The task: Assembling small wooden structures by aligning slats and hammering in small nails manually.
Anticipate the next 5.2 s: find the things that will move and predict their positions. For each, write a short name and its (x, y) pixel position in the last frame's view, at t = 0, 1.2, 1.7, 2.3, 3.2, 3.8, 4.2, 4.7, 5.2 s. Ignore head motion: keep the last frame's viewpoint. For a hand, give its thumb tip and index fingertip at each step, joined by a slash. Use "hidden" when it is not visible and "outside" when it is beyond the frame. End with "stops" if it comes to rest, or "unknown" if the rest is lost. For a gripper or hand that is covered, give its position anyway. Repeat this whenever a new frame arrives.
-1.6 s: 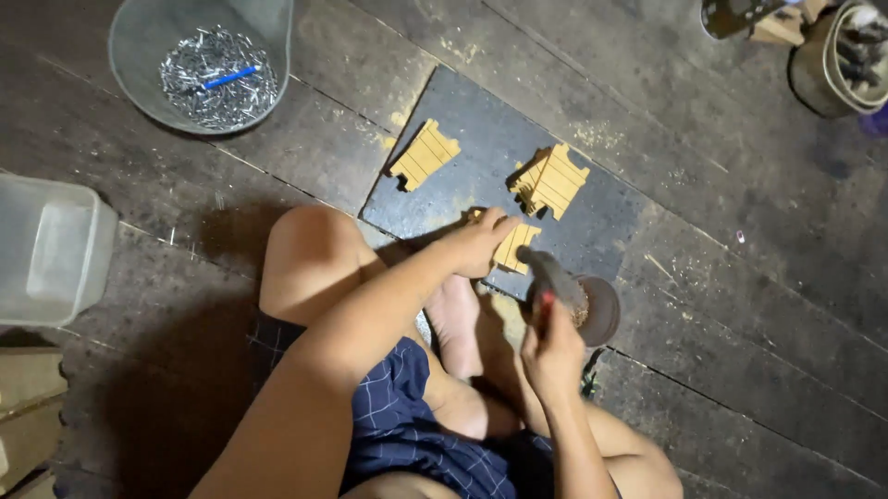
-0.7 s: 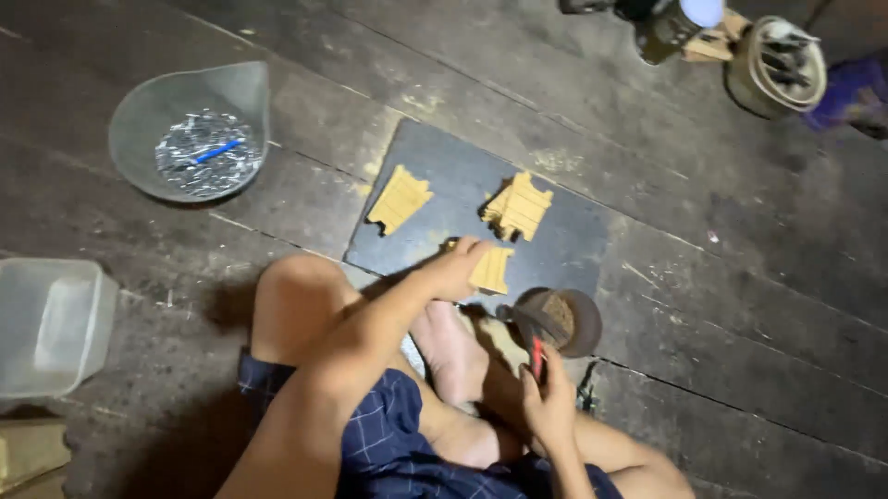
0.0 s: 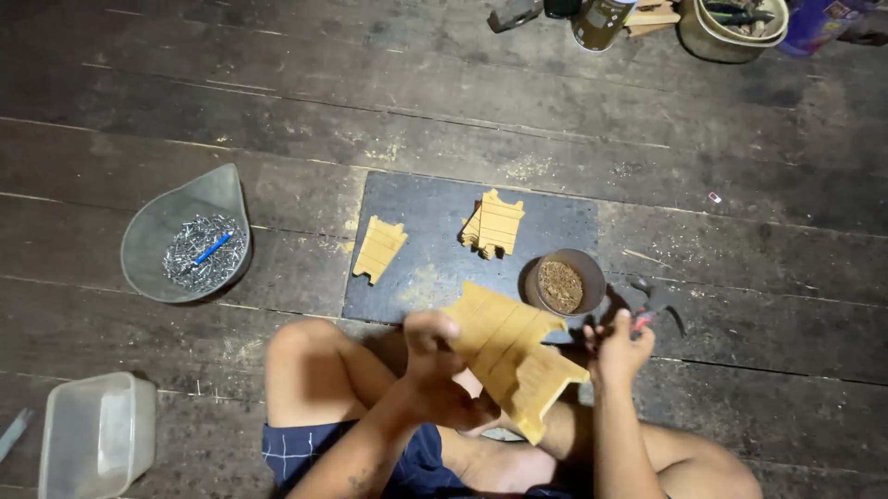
claw hammer with red and black handle: (641, 320) (583, 358) (583, 358) (583, 358) (583, 358) (583, 358) (581, 358) (523, 388) (499, 328)
partly assembled wooden box: (511, 355) (471, 299) (476, 297) (474, 297) (472, 289) (483, 291) (486, 291) (494, 287) (483, 294)
left hand: (480, 372)/(471, 368) (441, 318)/(446, 274) (443, 317)/(447, 290) (447, 318)/(447, 296) (459, 316)/(453, 304) (467, 313)/(460, 300) (464, 310)/(464, 289) (473, 293)/(471, 273) (459, 308)/(464, 286)
right hand: (623, 314)/(629, 327) (570, 295)/(567, 291) (564, 289)/(564, 291) (575, 292)/(571, 277) (469, 308)/(467, 295) (506, 306)/(517, 290) (518, 373)/(542, 345) (419, 388)/(443, 327) (503, 357)/(512, 322)

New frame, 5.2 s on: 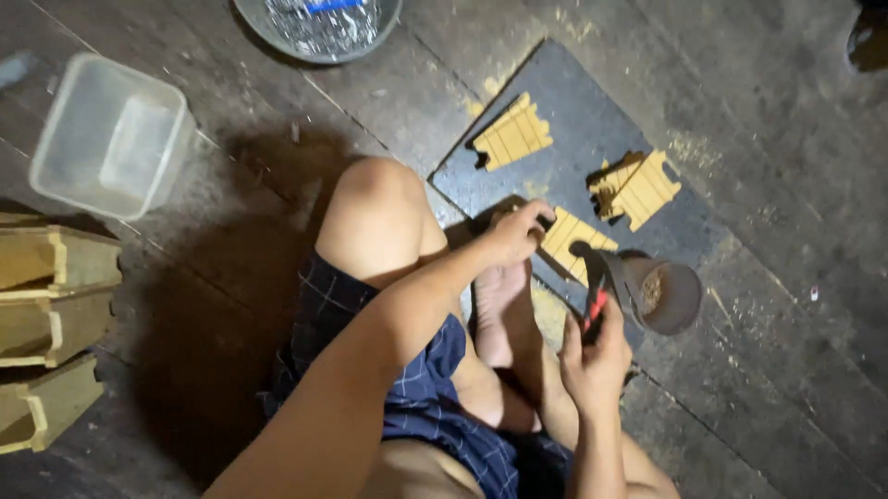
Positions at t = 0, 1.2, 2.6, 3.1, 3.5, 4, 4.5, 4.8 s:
claw hammer with red and black handle: (598, 298) (576, 286) (594, 363) stops
grooved wooden side panel: (644, 190) (644, 190) (644, 190) (647, 182) (610, 216) (565, 246) (573, 245) (576, 246)
left hand: (539, 241)/(556, 223) (542, 241)/(552, 224) (549, 261)/(567, 176) (534, 259)/(579, 198) (554, 239)/(585, 152) (540, 262)/(586, 222) (544, 267)/(581, 227) (548, 265)/(584, 226)
right hand: (573, 321)/(602, 296) (565, 313)/(584, 288) (551, 275)/(599, 235) (612, 197)/(652, 198) (603, 257)/(646, 209) (568, 273)/(595, 227) (625, 279)/(625, 268) (617, 269)/(616, 265)

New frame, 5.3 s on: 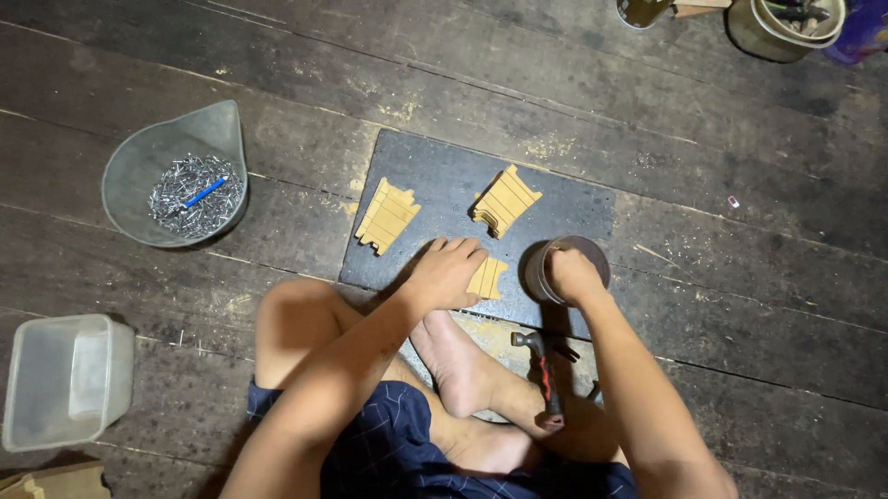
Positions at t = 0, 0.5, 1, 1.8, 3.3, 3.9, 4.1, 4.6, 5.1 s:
claw hammer with red and black handle: (545, 374) (545, 374) (545, 374) (545, 374) (542, 331) (526, 323) (515, 323) (510, 325) (515, 332)
right hand: (554, 271)/(555, 267) (574, 269)/(575, 262) (571, 285)/(578, 275) (492, 293)/(500, 288) (523, 355)/(541, 332) (514, 347)/(532, 322) (504, 345)/(523, 320) (498, 351)/(516, 332) (502, 352)/(522, 330)

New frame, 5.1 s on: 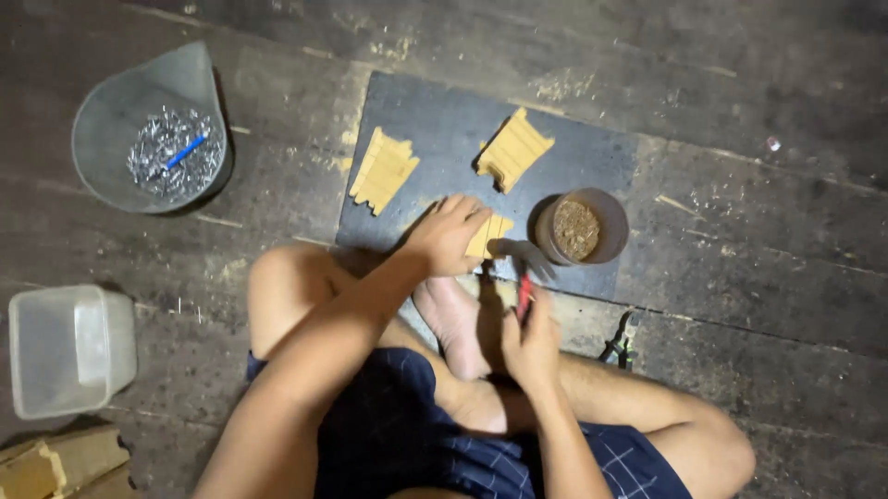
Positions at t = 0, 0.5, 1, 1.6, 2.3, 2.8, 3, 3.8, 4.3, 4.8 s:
claw hammer with red and black handle: (524, 288) (532, 287) (589, 295) (564, 320) stops
partly assembled wooden box: (484, 237) (487, 226) (488, 209) (488, 212) (492, 222) stops
grooved wooden side panel: (487, 233) (490, 224) (491, 206) (488, 210) (493, 220) (493, 218) (496, 218) (497, 211) (496, 210) (498, 219)
left hand: (482, 257)/(492, 210) (478, 260)/(490, 212) (486, 246)/(505, 183) (465, 245)/(476, 194) (465, 246)/(482, 201) stops
right hand: (511, 310)/(532, 287) (521, 322)/(532, 302) (593, 287)/(600, 285) (571, 229)/(571, 224) (573, 233)/(576, 230) (577, 231)/(572, 223) (581, 236)/(588, 226) (480, 233)/(496, 225) (485, 236)/(497, 229) (499, 262)/(527, 253)

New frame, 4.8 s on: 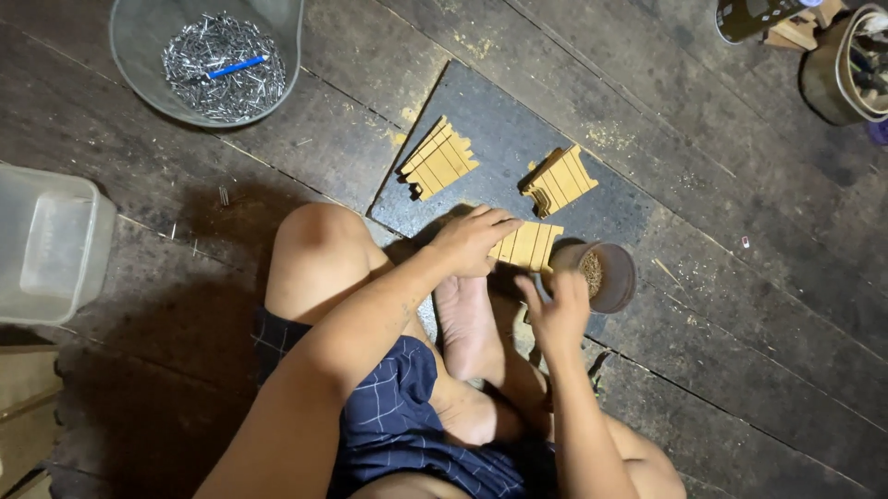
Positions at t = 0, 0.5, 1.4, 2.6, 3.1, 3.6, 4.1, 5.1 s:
claw hammer with red and black handle: (538, 344) (558, 338) (530, 281) (565, 353) (560, 360) stops
left hand: (489, 261)/(518, 225) (487, 260)/(521, 222) (485, 257)/(517, 225) (498, 269)/(514, 186) (488, 266)/(518, 198) (507, 274)/(531, 208) (523, 276)/(538, 218) (517, 271)/(539, 218)
right hand: (516, 284)/(545, 283) (540, 361)/(552, 347) (518, 309)/(531, 291) (551, 362)/(558, 355) (586, 270)/(583, 256) (584, 267)/(586, 260) (562, 269)/(561, 263) (529, 295)/(555, 284)

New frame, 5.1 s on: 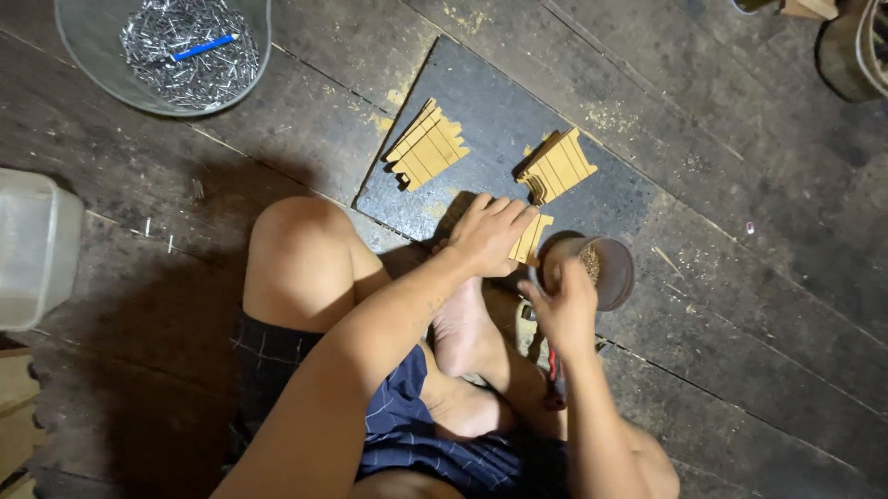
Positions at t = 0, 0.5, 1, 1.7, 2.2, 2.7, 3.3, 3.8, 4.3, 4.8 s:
claw hammer with red and black handle: (551, 360) (558, 340) (572, 304) (566, 313) (563, 328) (630, 367) (628, 377) (626, 386) stops
partly assembled wooden box: (523, 238) (522, 237) (523, 236) (524, 243) (517, 235) (522, 217) (489, 193) (503, 224) (508, 229) (511, 231)
grooved wooden side panel: (526, 236) (525, 236) (525, 234) (527, 242) (521, 234) (524, 216) (489, 192) (506, 221) (511, 229) (515, 229)
left hand: (512, 263)/(535, 208) (521, 268)/(535, 205) (516, 260)/(534, 209) (503, 257)/(535, 209) (511, 265)/(530, 209) (522, 259)/(533, 207) (474, 233)/(476, 193) (468, 240)/(473, 198) (473, 246)/(475, 230) (477, 252)/(474, 242)
right hand: (523, 288)/(550, 277) (542, 363)/(561, 341) (550, 324)/(565, 302) (543, 322)/(552, 303) (542, 343)/(555, 314) (591, 355)/(605, 355) (554, 258)/(556, 253) (573, 259)/(574, 256) (582, 266)/(578, 260) (514, 248)/(514, 248)

